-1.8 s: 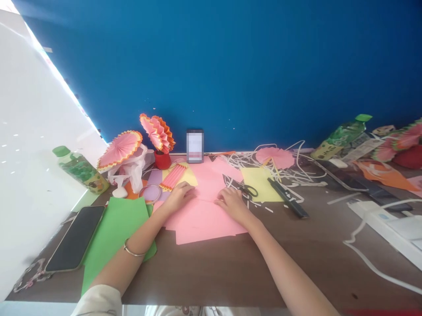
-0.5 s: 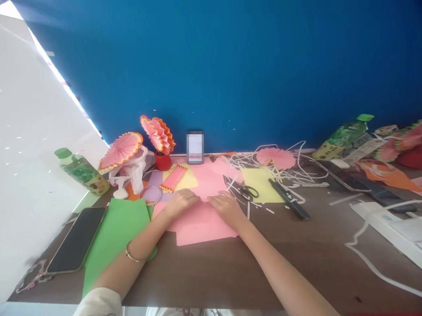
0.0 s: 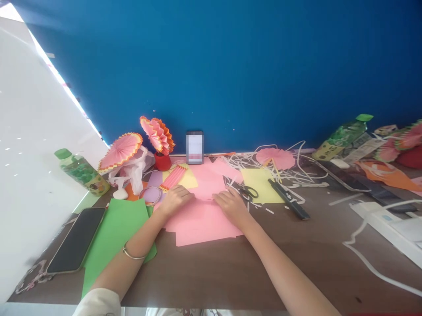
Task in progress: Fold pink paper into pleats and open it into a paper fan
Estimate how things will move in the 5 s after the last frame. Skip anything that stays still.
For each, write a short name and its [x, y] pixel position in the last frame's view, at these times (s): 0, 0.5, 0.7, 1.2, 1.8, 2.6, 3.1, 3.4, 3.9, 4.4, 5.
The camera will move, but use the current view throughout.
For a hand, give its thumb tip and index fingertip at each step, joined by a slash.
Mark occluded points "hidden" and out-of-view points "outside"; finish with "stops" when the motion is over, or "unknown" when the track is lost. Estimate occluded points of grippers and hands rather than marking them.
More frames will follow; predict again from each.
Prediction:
pink pleated paper with orange edges: [204, 200] [205, 198] [205, 198] [204, 197] [205, 198] [202, 195] [194, 189] [198, 194] stops
left hand: [203, 193]/[206, 194] [201, 191]/[204, 191] [200, 191]/[203, 190] [199, 190]/[202, 189] [205, 192]/[209, 191] [202, 189]/[209, 182] [211, 192]/[206, 178] [208, 190]/[210, 187] [198, 181]/[199, 180] [193, 179]/[198, 179] [193, 177]/[197, 178]
right hand: [233, 195]/[225, 195] [238, 192]/[231, 193] [238, 191]/[231, 192] [236, 192]/[230, 191] [232, 193]/[225, 190] [230, 188]/[228, 189] [230, 193]/[226, 191] [229, 196]/[225, 189] [226, 196]/[225, 195] stops

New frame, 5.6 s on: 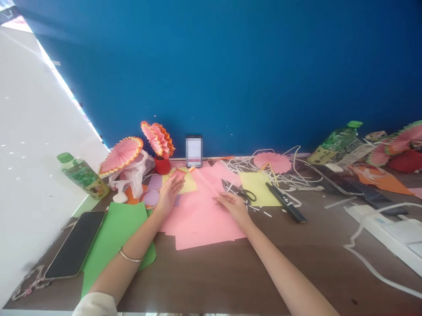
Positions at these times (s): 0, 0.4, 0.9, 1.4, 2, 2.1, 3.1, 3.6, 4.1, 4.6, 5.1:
pink pleated paper with orange edges: [206, 184] [210, 184] [212, 179] [215, 178] [216, 179] [216, 179] [209, 185] [208, 185] [216, 194] stops
pink pleated paper with orange edges: [177, 176] [176, 179] [179, 176] [197, 183] [196, 182] [196, 183] [199, 185] [195, 186] [203, 193] [205, 193] [206, 194]
left hand: [185, 177]/[192, 174] [186, 187]/[184, 177] [186, 186]/[191, 185] [207, 192]/[208, 188] [212, 195]/[211, 187] [212, 195]/[211, 187] [217, 199]/[205, 185] [219, 202]/[213, 190] [222, 207]/[222, 200] stops
right hand: [231, 194]/[228, 193] [233, 190]/[231, 193] [233, 190]/[232, 191] [230, 196]/[231, 193] [228, 198]/[230, 195] [227, 199]/[229, 196] [222, 202]/[220, 201] [220, 203]/[218, 204] [227, 196]/[225, 190] stops

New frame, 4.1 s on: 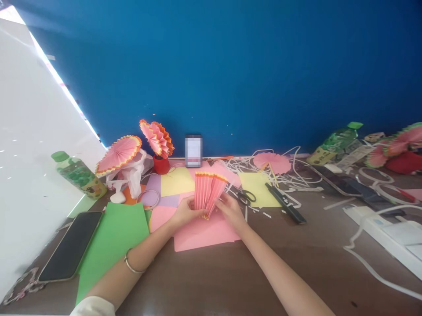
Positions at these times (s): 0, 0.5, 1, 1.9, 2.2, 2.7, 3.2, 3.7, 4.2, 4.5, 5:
pink pleated paper with orange edges: [202, 193] [204, 194] [205, 194] [206, 195] [207, 196] [208, 196] [210, 196] [208, 195] [210, 194] [212, 189] [210, 185]
left hand: [221, 208]/[221, 201] [221, 210]/[222, 202] [222, 211]/[223, 203] [222, 213]/[223, 206] [222, 215]/[224, 208] [223, 214]/[224, 212] [215, 199]/[220, 198] [214, 196]/[220, 199] [226, 216]/[222, 195] [217, 208]/[220, 191] [204, 205]/[212, 188]
right hand: [227, 197]/[224, 190] [227, 199]/[224, 191] [226, 198]/[224, 192] [225, 197]/[222, 194] [225, 199]/[223, 195] [225, 199]/[222, 195] [229, 196]/[227, 192] [228, 197]/[227, 194] [228, 196]/[228, 196] [227, 195]/[225, 195] [241, 187]/[244, 181]

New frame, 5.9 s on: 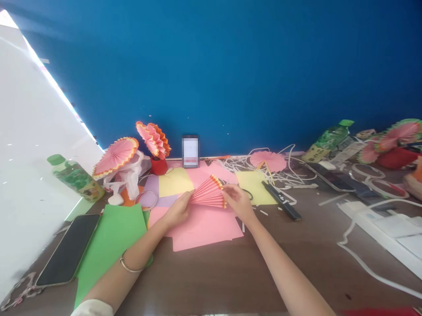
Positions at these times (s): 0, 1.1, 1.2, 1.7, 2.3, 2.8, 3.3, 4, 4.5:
pink pleated paper with orange edges: [208, 198] [209, 201] [209, 200] [205, 201] [199, 203] [207, 186] [222, 183] stops
pink pleated paper with orange edges: [204, 188] [204, 189] [204, 188] [197, 181] [182, 177] [180, 176] [204, 202] [208, 199] [201, 203]
left hand: [198, 205]/[208, 188] [210, 200]/[213, 192] [209, 198]/[212, 191] [201, 189]/[204, 196] [192, 184]/[197, 191] [191, 183]/[192, 184] [211, 200]/[214, 199] [212, 203]/[214, 202] [164, 201]/[165, 202]
right hand: [234, 190]/[234, 187] [233, 190]/[235, 184] [231, 191]/[233, 187] [229, 193]/[228, 191] [225, 202]/[220, 196] [235, 193]/[229, 186] [222, 197]/[239, 176] [234, 188]/[237, 191] [227, 193]/[232, 192]

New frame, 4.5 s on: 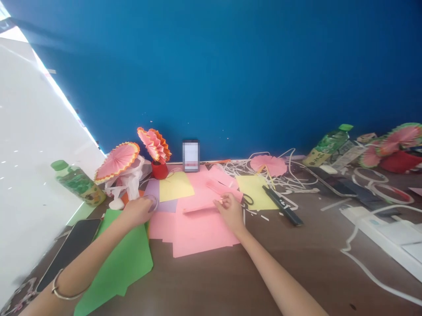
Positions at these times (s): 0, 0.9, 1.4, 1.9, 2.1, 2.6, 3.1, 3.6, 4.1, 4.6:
pink pleated paper with orange edges: [200, 208] [199, 197] stops
white tape roll: [151, 203] [179, 192] [177, 193] [186, 196] [187, 198] [191, 201] [189, 202] [191, 202] [186, 201] [179, 203]
black utility knife: [283, 205] [283, 205] [283, 205] [283, 205] [283, 205] [283, 205] [283, 205] [283, 205] [283, 205] [272, 197]
left hand: [164, 205]/[165, 206] [193, 197]/[194, 197] [192, 203]/[194, 201] [201, 210]/[203, 208] [201, 210]/[204, 208] [203, 214]/[206, 211] [203, 214]/[205, 214] [203, 216]/[207, 215] [197, 207]/[200, 212] [188, 196]/[184, 208]
right hand: [227, 198]/[232, 197] [228, 198]/[231, 202] [226, 198]/[230, 201] [214, 212]/[210, 210] [215, 211]/[213, 206] [216, 211]/[213, 203] [217, 209]/[215, 205] [213, 213]/[212, 207] [256, 191]/[254, 192] [286, 203]/[288, 200]

